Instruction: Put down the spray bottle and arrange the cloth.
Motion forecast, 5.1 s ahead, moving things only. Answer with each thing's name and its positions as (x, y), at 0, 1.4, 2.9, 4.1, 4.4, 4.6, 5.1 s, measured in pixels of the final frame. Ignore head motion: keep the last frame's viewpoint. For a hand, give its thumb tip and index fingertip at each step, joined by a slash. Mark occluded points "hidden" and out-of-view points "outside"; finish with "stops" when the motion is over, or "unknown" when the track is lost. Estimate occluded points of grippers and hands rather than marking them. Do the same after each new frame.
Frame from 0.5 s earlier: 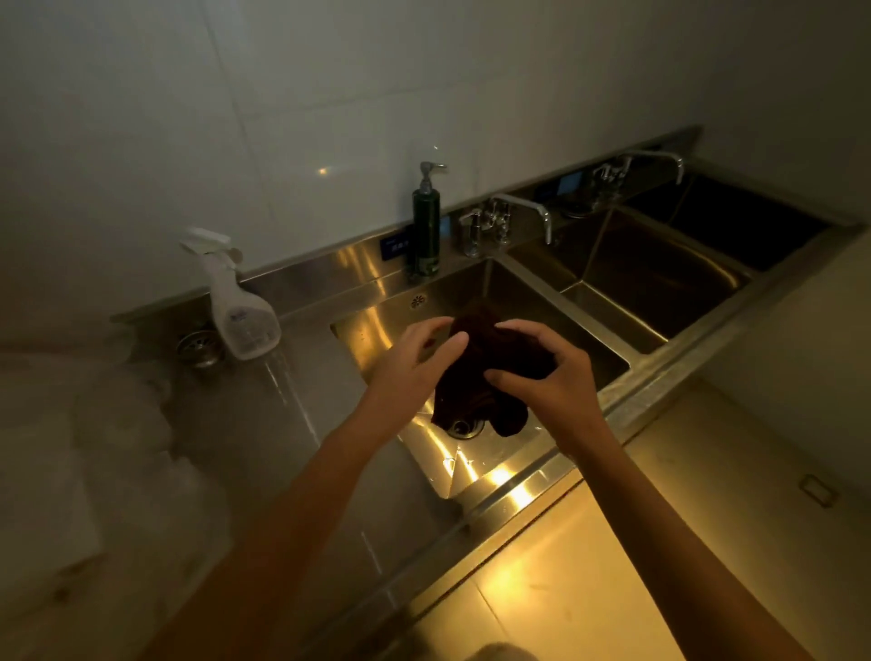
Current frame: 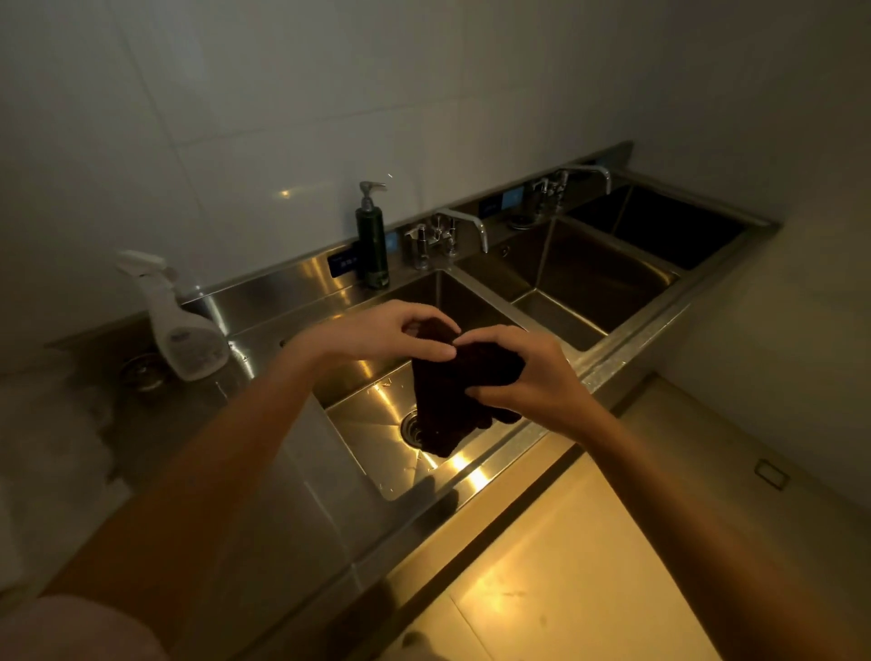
dark brown cloth: (456, 386) (406, 321) (413, 370) (415, 347) (402, 341) (414, 353) (433, 366)
left hand: (453, 349)/(464, 335) (396, 259)/(409, 256) (418, 327)/(420, 299) (428, 282)/(451, 235) (400, 283)/(420, 242) (397, 297)/(416, 250) (399, 331)/(411, 306)
right hand: (471, 387)/(459, 336) (452, 298)/(444, 292) (405, 307)/(415, 265) (410, 350)/(440, 312) (446, 331)/(447, 315) (458, 316)/(457, 297) (451, 334)/(446, 322)

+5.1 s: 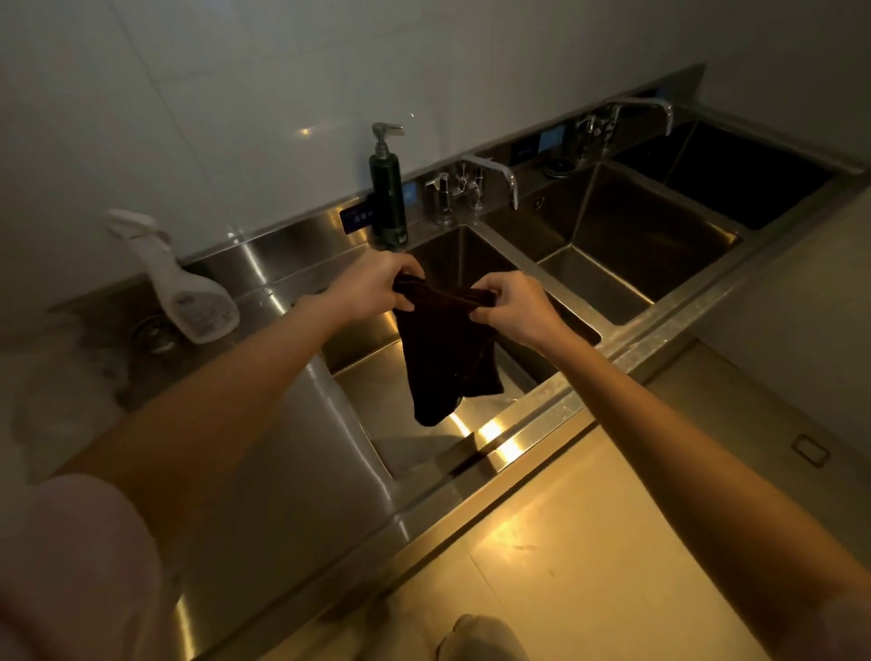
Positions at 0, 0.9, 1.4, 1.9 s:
dark brown cloth: (446, 348) (348, 429) (316, 468) (317, 476)
left hand: (410, 307)/(424, 278) (323, 393)/(323, 389) (249, 461)/(270, 461) (253, 493)/(261, 486)
right hand: (469, 312)/(463, 298) (368, 435)/(372, 411) (301, 516)/(305, 495) (275, 538)/(294, 521)

